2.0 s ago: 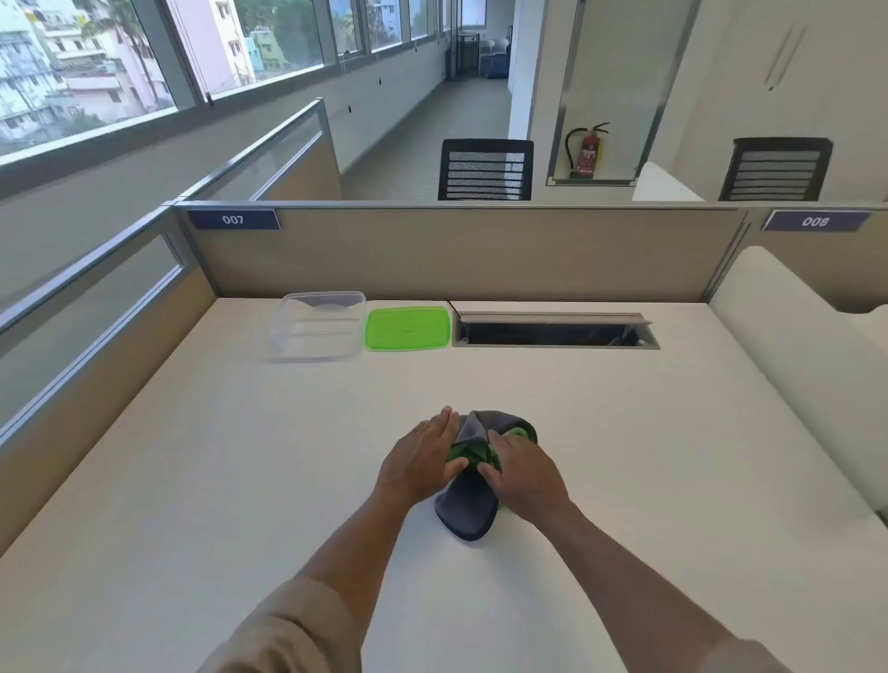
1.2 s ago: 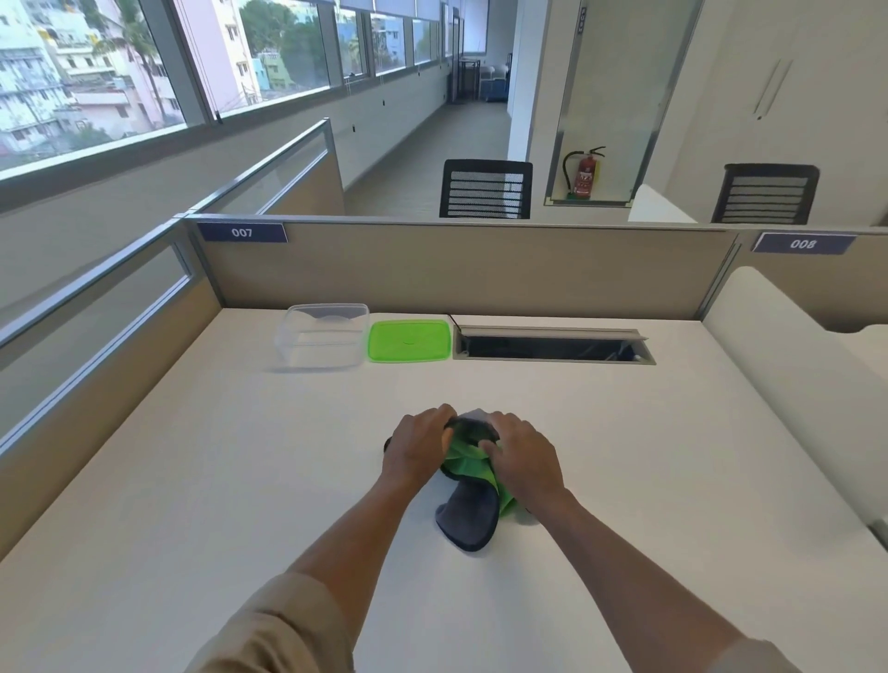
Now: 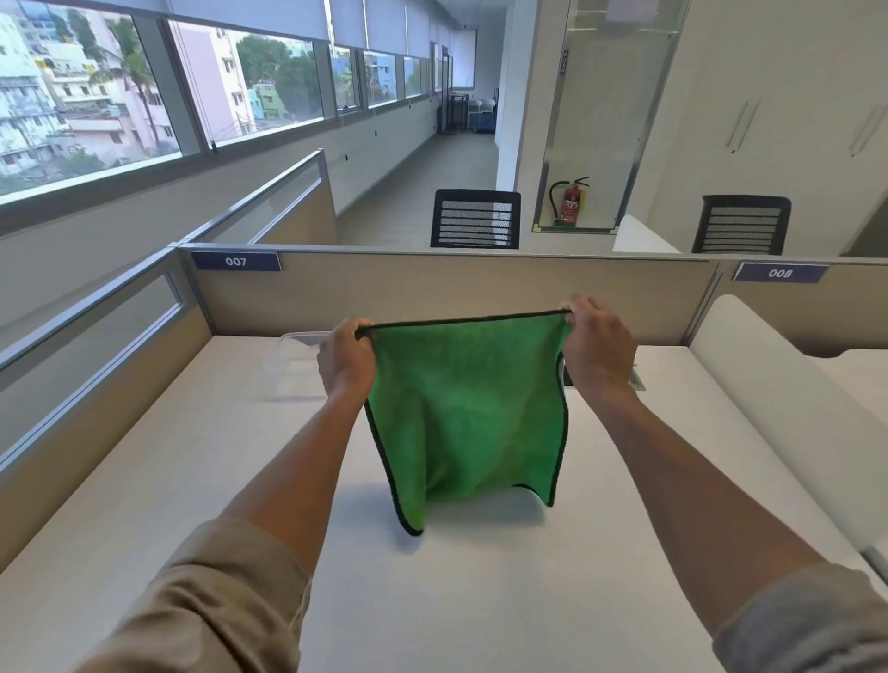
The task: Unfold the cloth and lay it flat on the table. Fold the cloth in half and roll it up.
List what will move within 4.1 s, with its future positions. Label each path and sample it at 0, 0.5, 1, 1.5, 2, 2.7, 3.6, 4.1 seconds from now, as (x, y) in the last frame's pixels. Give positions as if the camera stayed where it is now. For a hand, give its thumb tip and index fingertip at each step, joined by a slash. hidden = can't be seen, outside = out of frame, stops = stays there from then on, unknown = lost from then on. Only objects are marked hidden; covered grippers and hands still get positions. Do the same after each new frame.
green and grey cloth: (469, 411) (473, 385) (454, 492) (452, 478) (453, 464) (455, 466) stops
left hand: (357, 338)/(368, 323) (371, 375)/(373, 362) (342, 496)/(347, 494) (358, 442)/(357, 438) (369, 416)/(368, 413) (379, 415)/(370, 412) (382, 429)/(363, 429) (382, 431)/(363, 433)
right hand: (584, 319)/(569, 310) (603, 393)/(590, 381) (568, 521)/(558, 517) (552, 456)/(554, 446) (546, 432)/(554, 428) (548, 433)/(552, 423) (358, 491)/(375, 470) (368, 505)/(366, 486)

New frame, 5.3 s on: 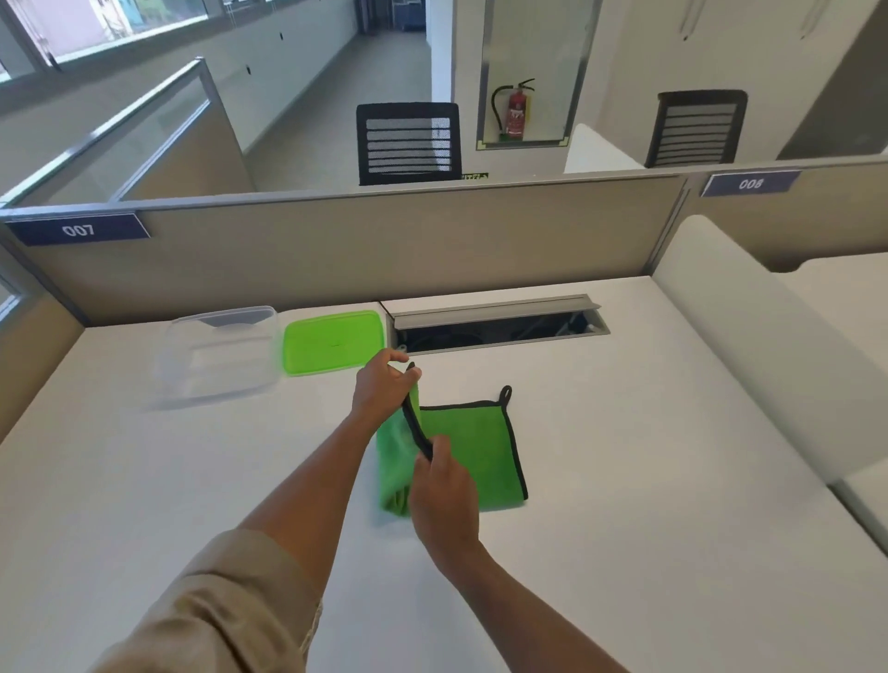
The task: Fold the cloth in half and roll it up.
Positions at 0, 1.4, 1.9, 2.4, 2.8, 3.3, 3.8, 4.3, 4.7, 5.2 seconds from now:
green and grey cloth: (451, 451) (464, 449) (462, 452) (458, 452) (459, 450) (456, 444) (454, 419) stops
left hand: (424, 371)/(414, 365) (507, 447)/(515, 428) (456, 506)/(435, 458) (410, 526)/(420, 481) (414, 481)/(414, 472) (414, 503)/(418, 470) (409, 420)/(401, 421) (411, 392)/(398, 406) (410, 395)/(392, 411) (408, 398)/(395, 417)
right hand: (434, 455)/(435, 461) (530, 491)/(539, 485) (512, 518)/(501, 487) (528, 513)/(504, 488) (526, 507)/(506, 492) (512, 464)/(505, 454) (503, 406)/(505, 393) (495, 385)/(506, 378) (503, 391)/(498, 397) (488, 404)/(504, 403)

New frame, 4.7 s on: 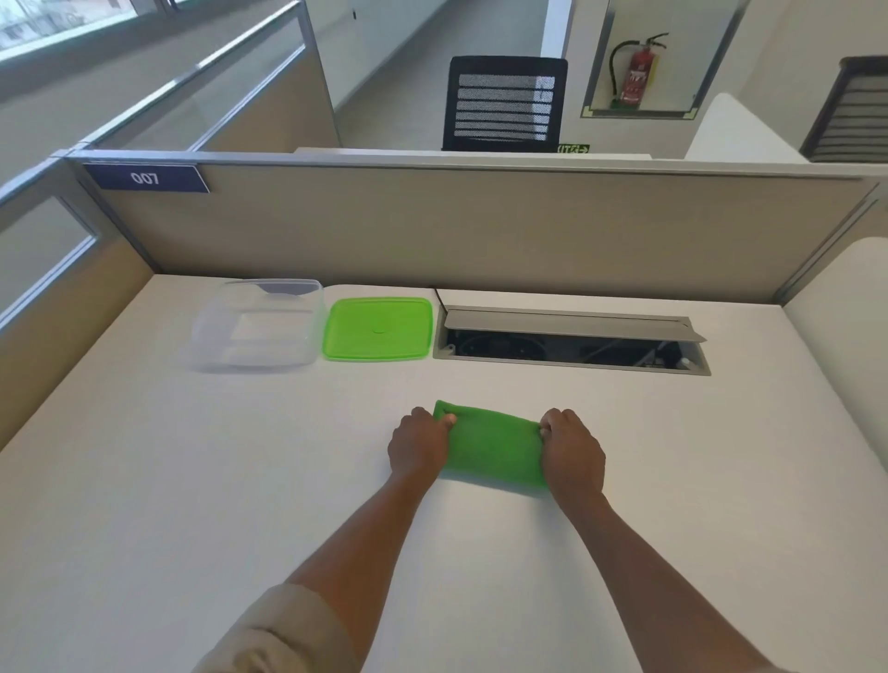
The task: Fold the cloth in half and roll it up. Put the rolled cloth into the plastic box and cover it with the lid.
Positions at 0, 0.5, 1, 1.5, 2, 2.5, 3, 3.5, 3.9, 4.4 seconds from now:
green and grey cloth: (493, 447) (493, 447) (487, 449) (473, 457) (422, 453) (332, 404) (268, 316) (265, 303) (278, 321) (283, 330)
left hand: (447, 413)/(425, 426) (444, 416)/(427, 433) (437, 420)/(421, 435) (415, 432)/(406, 452) (359, 435)/(350, 456) (256, 382)/(250, 404) (194, 293)/(192, 313) (201, 278)/(194, 293) (221, 298)/(210, 291) (216, 311)/(221, 310)
right hand: (558, 432)/(550, 437) (537, 444)/(556, 445) (521, 449)/(561, 448) (509, 460)/(528, 468) (458, 452)/(471, 458) (359, 393)/(371, 396) (293, 303)/(304, 310) (286, 292)/(300, 292) (300, 300)/(308, 291) (313, 309)/(314, 307)

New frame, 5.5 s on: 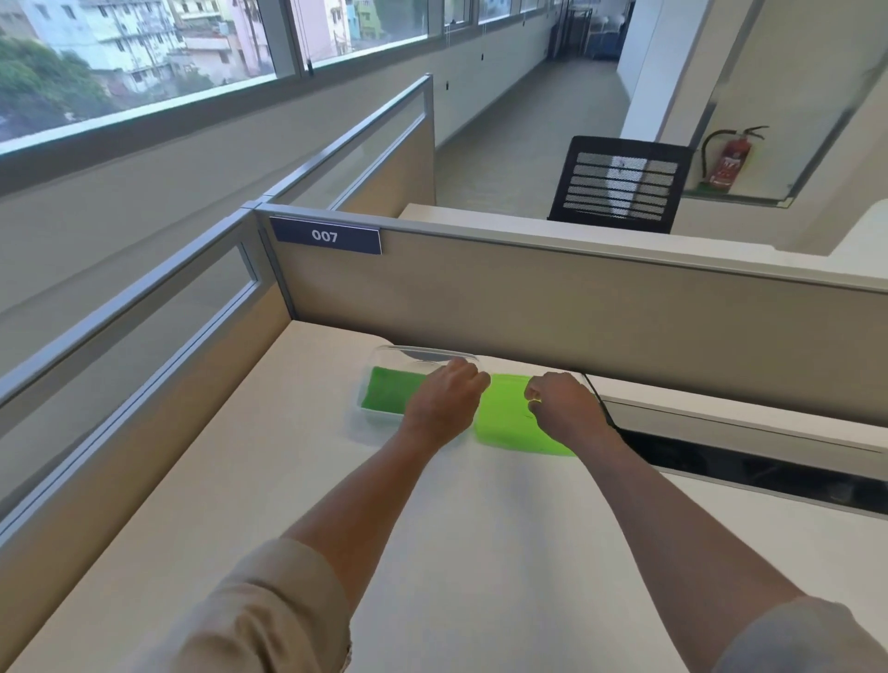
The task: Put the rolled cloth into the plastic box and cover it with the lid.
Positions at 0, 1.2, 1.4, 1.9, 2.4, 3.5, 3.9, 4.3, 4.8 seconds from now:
green plastic lid: (523, 413) (537, 416) (542, 421) (548, 441) (540, 436) (429, 377) stops
left hand: (468, 400)/(476, 400) (491, 467)/(503, 460) (503, 459)/(512, 459) (504, 461)/(518, 455) (484, 427)/(482, 402) (382, 382)/(363, 362) stops
right hand: (539, 404)/(532, 400) (602, 454)/(586, 450) (612, 461)/(595, 453) (628, 472)/(609, 459) (618, 441)/(617, 430) (478, 399)/(491, 386) (472, 403)/(484, 388) (475, 396)/(485, 372) (476, 395)/(486, 370)

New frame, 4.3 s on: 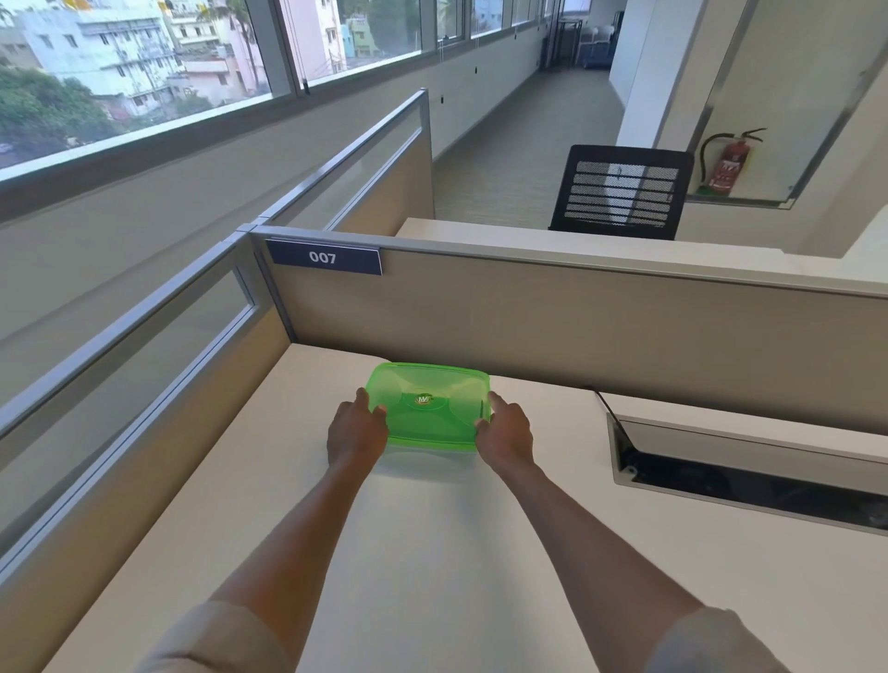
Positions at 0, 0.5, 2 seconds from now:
left hand: (377, 406)/(360, 391) (382, 409)/(360, 392) (409, 408)/(391, 376)
right hand: (482, 421)/(491, 395) (483, 421)/(492, 393) (466, 411)/(484, 381)

